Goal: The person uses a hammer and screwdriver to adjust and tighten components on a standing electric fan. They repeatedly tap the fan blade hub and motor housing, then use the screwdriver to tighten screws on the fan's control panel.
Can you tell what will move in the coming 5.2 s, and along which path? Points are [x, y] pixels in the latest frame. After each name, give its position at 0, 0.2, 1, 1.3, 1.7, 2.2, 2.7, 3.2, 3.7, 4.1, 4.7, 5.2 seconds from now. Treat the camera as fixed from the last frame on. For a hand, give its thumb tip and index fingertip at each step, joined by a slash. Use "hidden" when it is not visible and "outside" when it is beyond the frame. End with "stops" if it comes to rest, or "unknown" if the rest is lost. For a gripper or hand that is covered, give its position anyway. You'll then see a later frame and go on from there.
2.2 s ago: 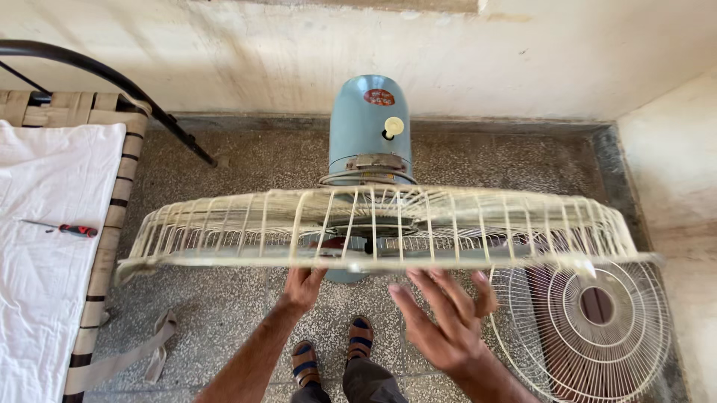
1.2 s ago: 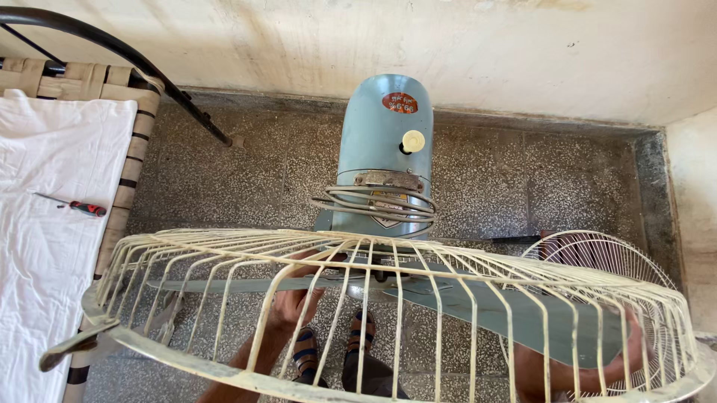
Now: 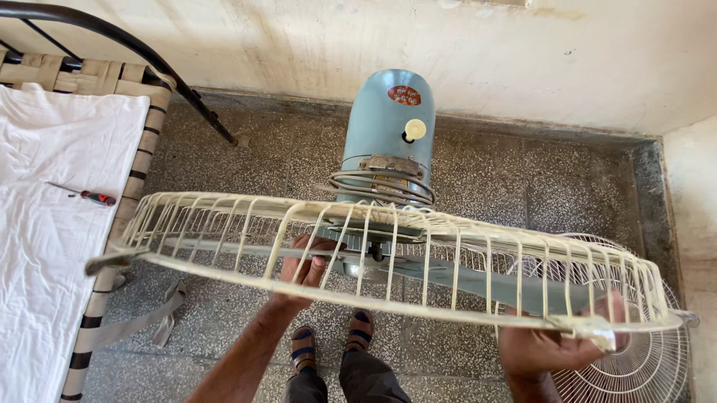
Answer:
blue pedestal fan: [375, 249] [376, 236] [387, 306] stops
left hand: [319, 259]/[333, 253] [316, 258]/[327, 250] outside outside outside outside outside outside outside outside [336, 340]/[329, 310] [326, 319]/[312, 305]
right hand: [535, 292]/[613, 340] [474, 304]/[527, 311] outside outside outside outside outside outside outside outside outside/[463, 400] outside/[444, 387]

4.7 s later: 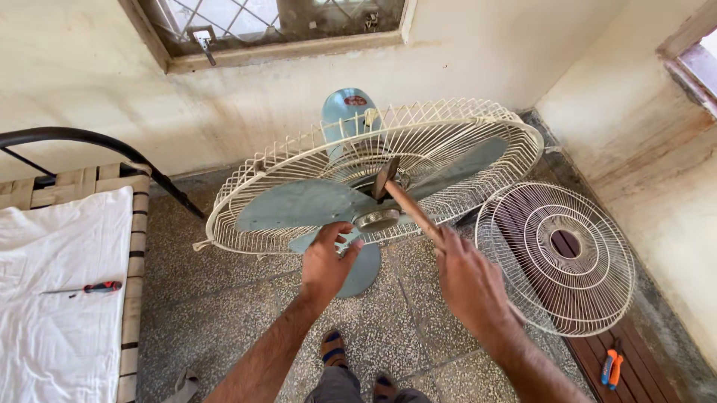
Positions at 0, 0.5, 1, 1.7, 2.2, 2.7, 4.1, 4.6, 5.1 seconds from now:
wooden-handled hammer: [423, 222] [421, 217] [415, 231] [412, 228] [410, 237] [411, 220] [412, 223] [411, 228] [404, 245]
left hand: [359, 245]/[347, 228] [347, 239]/[333, 237] [355, 222]/[335, 215] [350, 211]/[350, 205] [350, 213]/[347, 206] [354, 213]/[351, 208] [353, 213]/[351, 208] [349, 217]/[349, 214] [341, 223]/[342, 222]
right hand: [440, 250]/[449, 228] [436, 270]/[434, 220] [411, 254]/[420, 216] [412, 245]/[418, 213] [408, 259]/[418, 224] [413, 236]/[419, 200] [418, 237]/[420, 201] [414, 244]/[419, 208] [408, 271]/[411, 251]

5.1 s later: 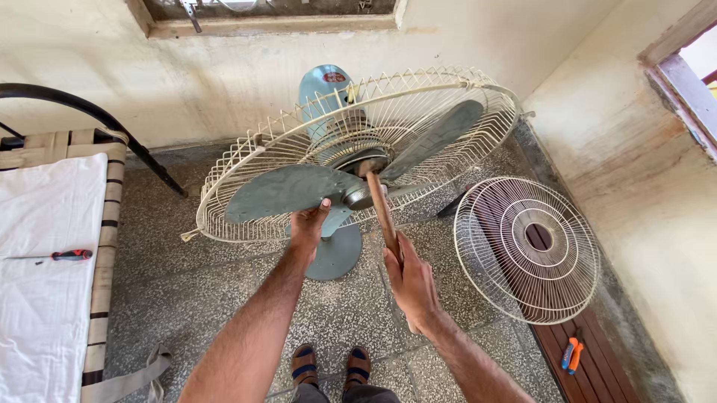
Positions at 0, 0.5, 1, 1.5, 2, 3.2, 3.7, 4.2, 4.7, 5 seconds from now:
wooden-handled hammer: [387, 225] [423, 246] [419, 246] [441, 247] [461, 226] [440, 157] [422, 150] [423, 149] [427, 155] [425, 155]
blue pedestal fan: [358, 190] [369, 186] [379, 185] [388, 181] [373, 186] [372, 186] [366, 185] [369, 181] [391, 184] [393, 186]
left hand: [328, 202]/[329, 201] [349, 226]/[343, 219] [375, 209]/[373, 182] [394, 189]/[384, 158] [347, 174]/[356, 161] [325, 192]/[318, 179] [323, 188]/[318, 175] [323, 186]/[316, 187] [495, 107]/[438, 84] [494, 104]/[431, 90]
right hand: [390, 251]/[394, 233] [422, 272]/[419, 260] [422, 261]/[412, 251] [442, 264]/[432, 254] [474, 249]/[465, 243] [474, 160]/[473, 149] [444, 155]/[447, 142] [455, 149]/[457, 144] [444, 154]/[453, 144] [447, 154]/[452, 145]

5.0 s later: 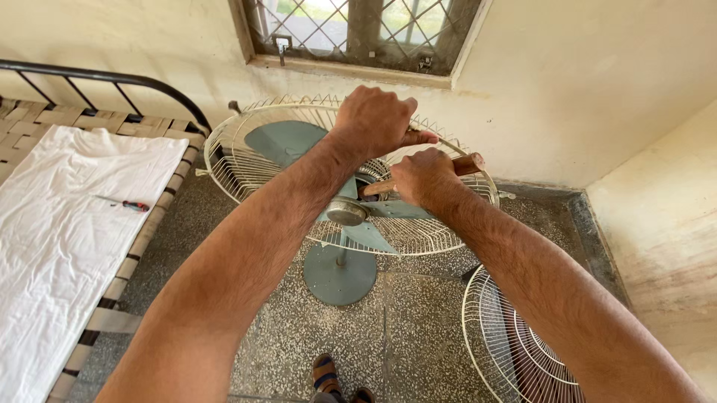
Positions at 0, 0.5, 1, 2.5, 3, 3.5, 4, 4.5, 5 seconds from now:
right hand: [406, 190]/[415, 183] [406, 188]/[416, 182] [407, 195]/[415, 191] [399, 196]/[409, 194] [401, 197]/[419, 186] [402, 186]/[418, 165] [402, 186]/[405, 172] [403, 196]/[419, 187] [401, 177]/[406, 164]

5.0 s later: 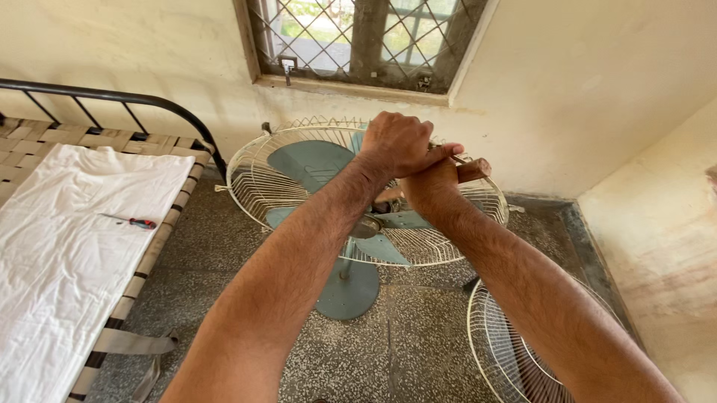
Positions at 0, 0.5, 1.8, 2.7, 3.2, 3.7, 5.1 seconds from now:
wooden-handled hammer: [393, 194] [441, 216] [395, 246] [388, 269] [384, 278] [380, 271] [205, 242]
blue pedestal fan: [367, 224] [358, 217] [354, 235] [354, 235] [351, 244] [351, 245] [371, 223]
left hand: [457, 152]/[410, 150] [436, 168]/[415, 136] [350, 236]/[335, 242] [345, 235]/[344, 245] [343, 233]/[345, 245] [341, 241]/[344, 248] [148, 219]/[156, 212]
right hand: [414, 189]/[418, 177] [454, 236]/[471, 241] [390, 274]/[408, 251] [386, 300]/[407, 275] [382, 311]/[402, 286] [379, 301]/[398, 276] [193, 259]/[212, 262]

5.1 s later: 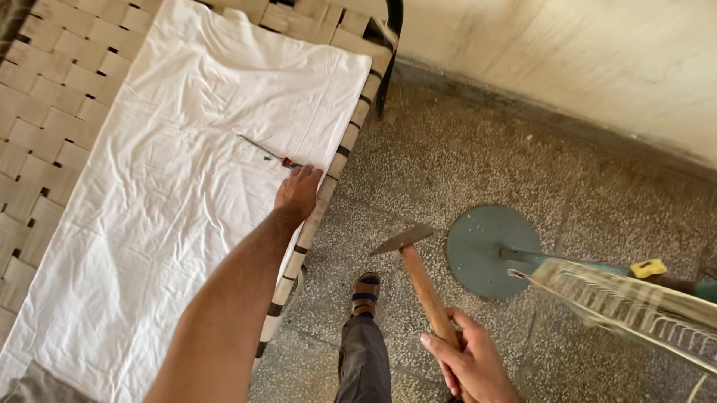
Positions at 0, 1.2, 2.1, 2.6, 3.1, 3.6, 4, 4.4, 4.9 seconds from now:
wooden-handled hammer: [426, 291] outside outside outside outside outside outside outside outside
red and black screwdriver: [282, 160] outside outside outside outside outside outside outside outside
left hand: [312, 187]/[319, 175] outside outside outside outside outside outside outside outside
right hand: [425, 335]/[434, 324] outside outside outside outside outside outside outside outside

